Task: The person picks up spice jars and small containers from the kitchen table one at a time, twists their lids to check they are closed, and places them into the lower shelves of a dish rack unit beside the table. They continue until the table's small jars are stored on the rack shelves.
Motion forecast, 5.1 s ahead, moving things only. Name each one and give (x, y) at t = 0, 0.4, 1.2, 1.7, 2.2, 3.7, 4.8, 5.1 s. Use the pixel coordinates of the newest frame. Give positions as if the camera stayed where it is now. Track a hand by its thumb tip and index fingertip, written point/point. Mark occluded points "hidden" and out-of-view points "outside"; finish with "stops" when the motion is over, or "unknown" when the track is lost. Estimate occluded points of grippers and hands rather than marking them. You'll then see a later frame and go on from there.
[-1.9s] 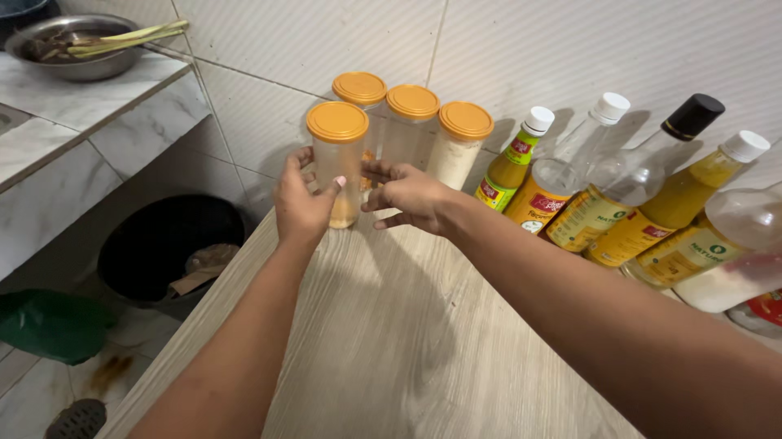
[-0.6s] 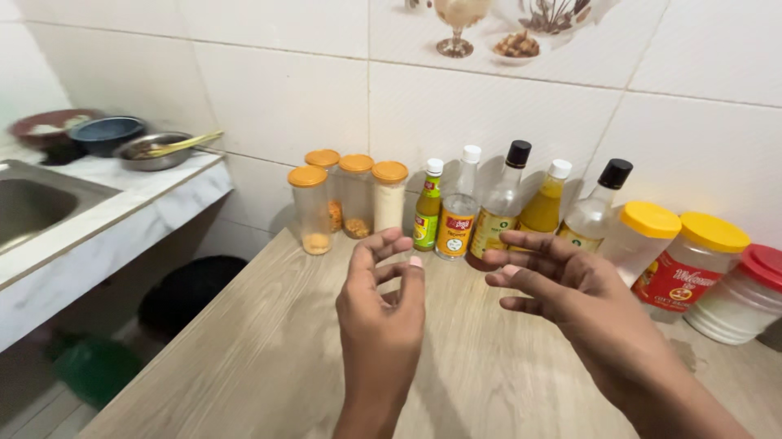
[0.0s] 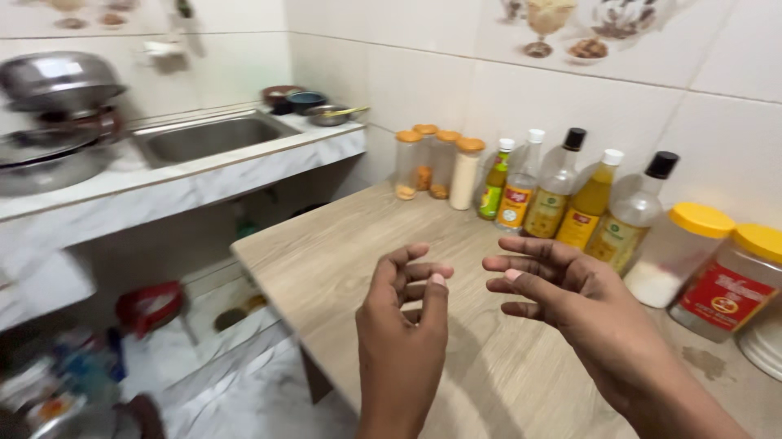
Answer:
small white tub with black-rimmed lid: hidden hidden hidden hidden hidden outside (535, 268) (529, 259)
left hand: (438, 278)/(426, 244) (302, 436)/(276, 365) unknown
right hand: (514, 275)/(510, 248) (427, 381)/(411, 326) unknown

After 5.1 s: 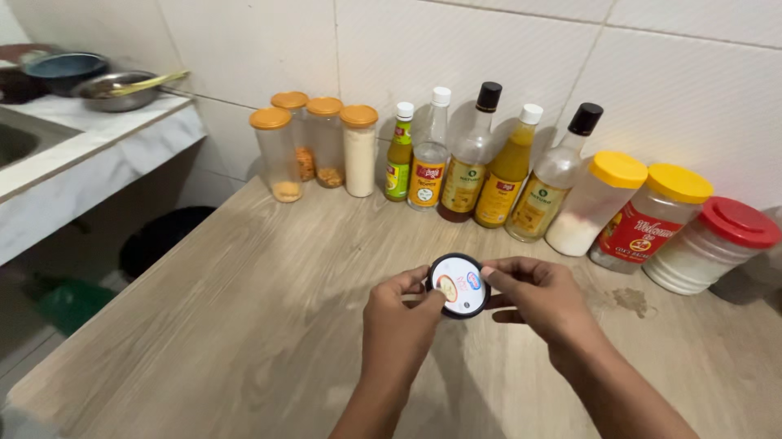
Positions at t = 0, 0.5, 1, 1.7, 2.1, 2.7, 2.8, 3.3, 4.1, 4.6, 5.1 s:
small white tub with black-rimmed lid: (458, 287) (439, 252) (441, 221) (401, 229) stops
left hand: (441, 289)/(424, 265) (422, 241)/(423, 242) (427, 211)/(428, 215) (412, 228)/(402, 220) (420, 287)/(416, 273) outside outside unknown
right hand: (489, 271)/(482, 273) (468, 245)/(464, 245) (465, 218)/(461, 213) (473, 233)/(473, 227) (484, 277)/(472, 267) outside outside unknown

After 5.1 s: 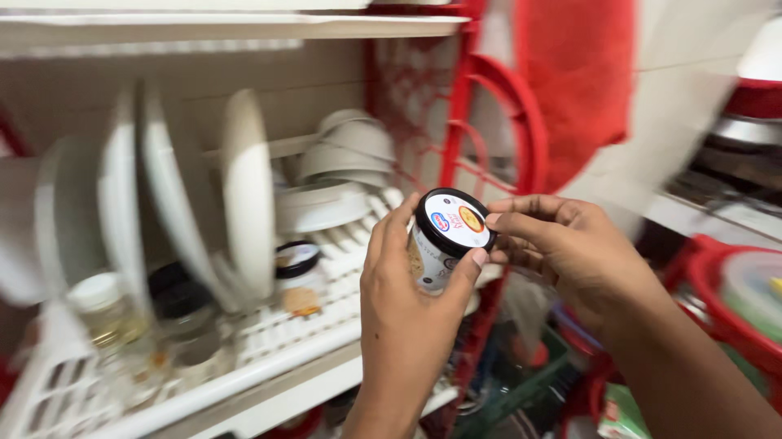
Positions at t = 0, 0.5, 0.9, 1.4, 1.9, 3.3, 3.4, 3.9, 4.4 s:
small white tub with black-rimmed lid: (448, 238) outside outside hidden hidden hidden hidden hidden hidden
left hand: (480, 254)/(420, 197) outside outside unknown
right hand: (502, 220)/(496, 214) outside unknown

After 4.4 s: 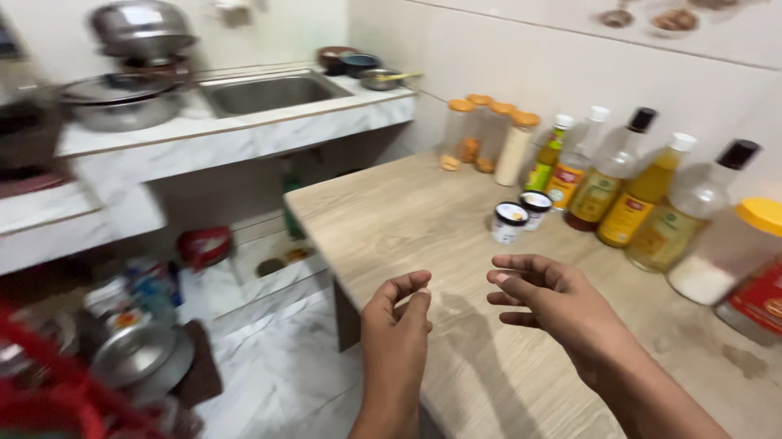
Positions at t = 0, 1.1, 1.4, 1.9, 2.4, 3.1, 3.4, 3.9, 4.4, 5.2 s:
small white tub with black-rimmed lid: hidden hidden hidden hidden hidden hidden outside (406, 369) (575, 305) (558, 272)

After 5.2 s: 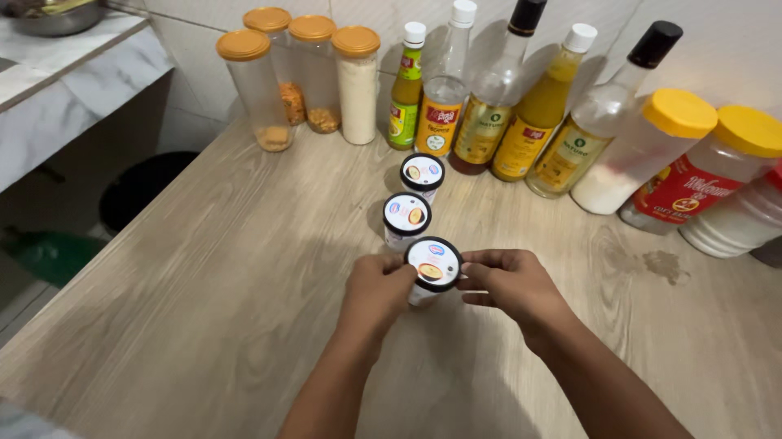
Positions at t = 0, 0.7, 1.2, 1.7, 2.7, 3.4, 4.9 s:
small white tub with black-rimmed lid: (431, 270) (477, 233) (398, 260) (412, 252) stops
left hand: (414, 268)/(418, 268) (469, 240)/(462, 260) (378, 254)/(379, 259) (364, 208)/(351, 190) unknown
right hand: (468, 269)/(458, 267) (502, 212)/(500, 220) (422, 258)/(427, 258) (452, 220)/(451, 211) unknown

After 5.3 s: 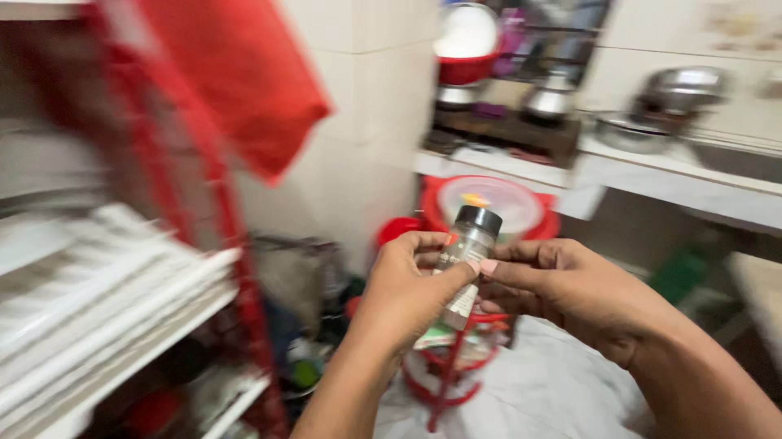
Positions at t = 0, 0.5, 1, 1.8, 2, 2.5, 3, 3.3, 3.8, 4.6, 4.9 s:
glass spice jar with black cap: (464, 262) outside outside outside outside outside outside outside outside stops
left hand: (479, 265)/(454, 242) outside outside outside outside outside outside outside outside outside outside
right hand: (484, 260)/(471, 271) outside outside outside outside outside outside outside outside outside outside

